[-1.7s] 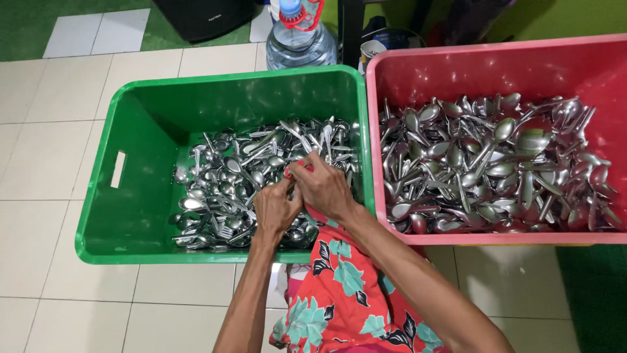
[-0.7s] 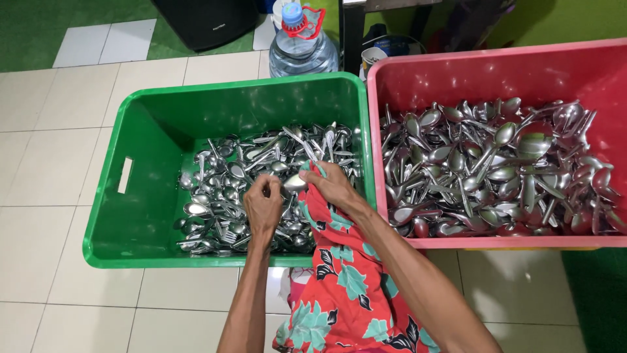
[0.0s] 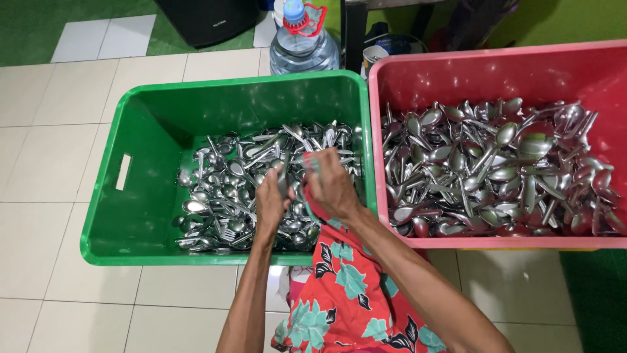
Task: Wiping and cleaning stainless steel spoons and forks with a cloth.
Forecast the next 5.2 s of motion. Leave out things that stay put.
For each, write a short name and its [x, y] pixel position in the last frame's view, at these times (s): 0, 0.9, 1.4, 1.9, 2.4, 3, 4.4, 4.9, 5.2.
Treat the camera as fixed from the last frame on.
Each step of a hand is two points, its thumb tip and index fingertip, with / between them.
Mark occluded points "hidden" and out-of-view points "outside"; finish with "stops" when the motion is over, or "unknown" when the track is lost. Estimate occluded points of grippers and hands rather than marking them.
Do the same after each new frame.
red floral cloth: [348, 279] [348, 286] [349, 285] [350, 286] [352, 292] [351, 275] [350, 284] stops
short steel soup spoon: [283, 179] [291, 189] [286, 167] [365, 179] [460, 194] stops
left hand: [269, 169]/[286, 169] [285, 184]/[295, 186] [275, 170]/[290, 160] [291, 198]/[286, 199] [273, 187]/[273, 186] [282, 184]/[281, 180] [233, 176]/[231, 167] [248, 184]/[241, 173] [262, 185]/[260, 180]
right hand: [313, 174]/[308, 159] [302, 188]/[299, 185] [323, 183]/[325, 177] [320, 182]/[323, 179] [317, 180]/[321, 178] stops

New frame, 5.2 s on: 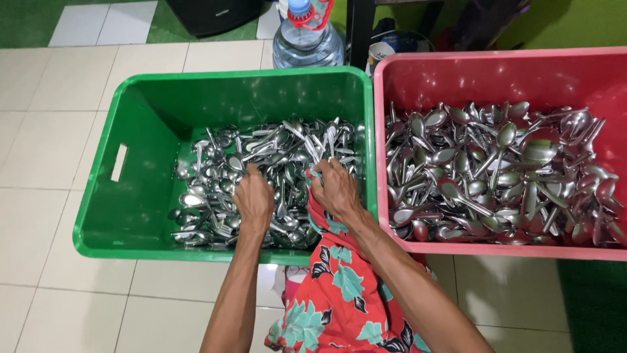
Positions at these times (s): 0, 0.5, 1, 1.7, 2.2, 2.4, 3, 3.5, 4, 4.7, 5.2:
large long-handled steel spoon: hidden hidden [290, 160] [297, 175] [297, 176] [293, 177] [296, 182] [292, 186] [287, 188] [281, 193] [275, 194]
left hand: [259, 180]/[257, 175] [261, 177]/[262, 177] [264, 178]/[268, 182] [276, 180]/[286, 188] [270, 182]/[280, 192] [258, 184]/[267, 192] [269, 189]/[274, 194] [274, 195]/[275, 191] [263, 195]/[269, 190] [256, 198]/[260, 201] [245, 200]/[249, 206]
right hand: [316, 179]/[316, 173] [318, 177]/[316, 171] [320, 173]/[318, 168] [318, 156]/[316, 153] [316, 160]/[313, 156] [324, 158]/[326, 160] [323, 161]/[328, 163] [313, 171]/[309, 175] [306, 187]/[293, 184] [298, 202]/[291, 191] [303, 199]/[296, 190]

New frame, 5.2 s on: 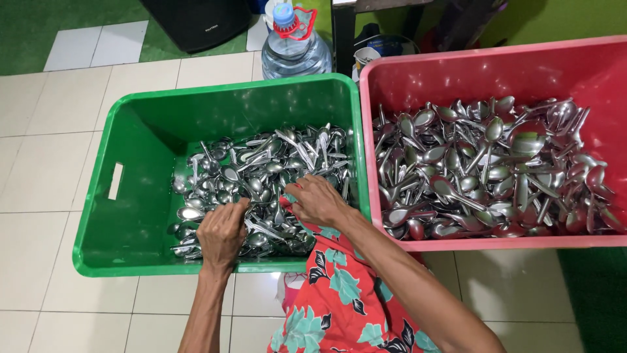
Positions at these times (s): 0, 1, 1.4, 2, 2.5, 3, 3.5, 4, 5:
red floral cloth: [342, 287] [343, 279] [342, 279] [340, 274] [341, 278] [337, 281] [341, 282] stops
large long-handled steel spoon: [268, 199] [292, 137] [291, 136] [323, 117] [289, 138] [256, 159] [283, 170] [302, 190] [289, 186]
left hand: [239, 207]/[243, 212] [328, 218]/[324, 204] [320, 220]/[322, 207] [324, 206]/[318, 194] [289, 169]/[297, 163] [268, 168]/[280, 164] [279, 190]/[288, 194] [296, 204]/[306, 207] [281, 195]/[293, 201]
right hand: [297, 203]/[290, 195] [309, 174]/[307, 167] [313, 170]/[311, 164] [320, 164]/[323, 156] [302, 181]/[303, 172] [290, 195]/[291, 194] [311, 165]/[308, 154] [310, 170]/[313, 169] [290, 172]/[286, 168]

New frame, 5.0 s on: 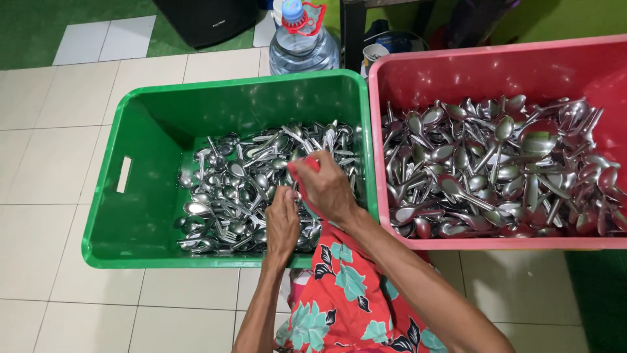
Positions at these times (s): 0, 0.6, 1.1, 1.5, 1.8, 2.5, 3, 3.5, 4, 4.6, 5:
large long-handled steel spoon: [295, 183] [300, 187] [286, 176] [287, 184] [289, 184] [289, 171] [288, 169] [299, 175] [307, 183] [310, 186] [311, 188]
left hand: [287, 192]/[298, 199] [295, 197]/[301, 202] [272, 192]/[279, 188] [285, 196]/[299, 197] [285, 194]/[297, 201] [283, 194]/[295, 199] [285, 189]/[296, 198] [293, 195]/[301, 208] [299, 196]/[309, 208] [303, 198]/[314, 210] [304, 200]/[312, 214]
right hand: [296, 169]/[292, 166] [310, 162]/[303, 161] [327, 154]/[320, 158] [303, 172]/[291, 158] [297, 177]/[286, 164] [324, 161]/[315, 151] [327, 163]/[325, 147] [308, 169]/[306, 167] [319, 164]/[323, 171] stops

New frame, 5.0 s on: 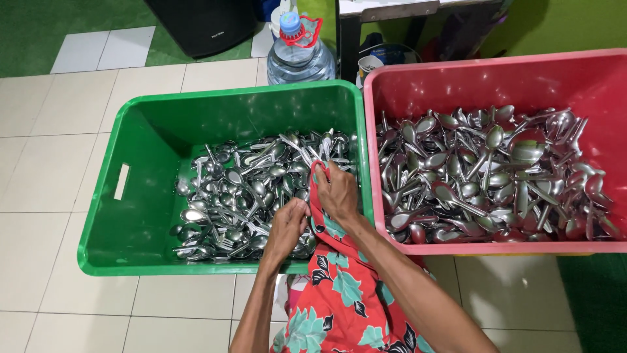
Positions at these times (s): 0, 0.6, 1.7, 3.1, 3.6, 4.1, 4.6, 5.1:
large long-handled steel spoon: [308, 193] [307, 194] [307, 181] [296, 168] [266, 173] [253, 163] [291, 196] [285, 205]
left hand: [301, 205]/[309, 218] [301, 203]/[305, 220] [297, 199]/[308, 199] [282, 178]/[286, 166] [251, 161]/[266, 161] [258, 173]/[265, 172] [288, 205]/[297, 207] [284, 219]/[293, 210]
right hand: [318, 169]/[322, 178] [315, 162]/[310, 177] [333, 160]/[327, 181] [295, 172]/[298, 189] [284, 200]/[296, 212] [303, 170]/[295, 178] [300, 186]/[301, 185] [289, 191]/[288, 186]

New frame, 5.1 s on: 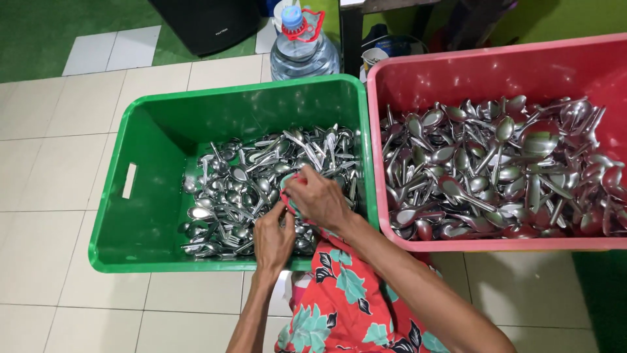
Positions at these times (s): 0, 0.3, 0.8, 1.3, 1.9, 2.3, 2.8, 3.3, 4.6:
large long-handled steel spoon: [287, 201] [257, 187] [533, 159] [522, 169] stops
left hand: [286, 215]/[295, 206] [256, 203]/[259, 197] [298, 152]/[297, 139] [280, 195]/[277, 196] [273, 181]/[270, 179] [269, 193]/[271, 194] [267, 197]/[266, 197] [272, 203]/[261, 192] [250, 187]/[242, 180]
right hand: [291, 187]/[289, 182] [309, 175]/[306, 181] [309, 172]/[312, 176] [308, 177]/[311, 180] [307, 174]/[309, 176] [309, 173]/[310, 176] [310, 174]/[310, 177] [310, 175]/[310, 177] [312, 164]/[319, 161]

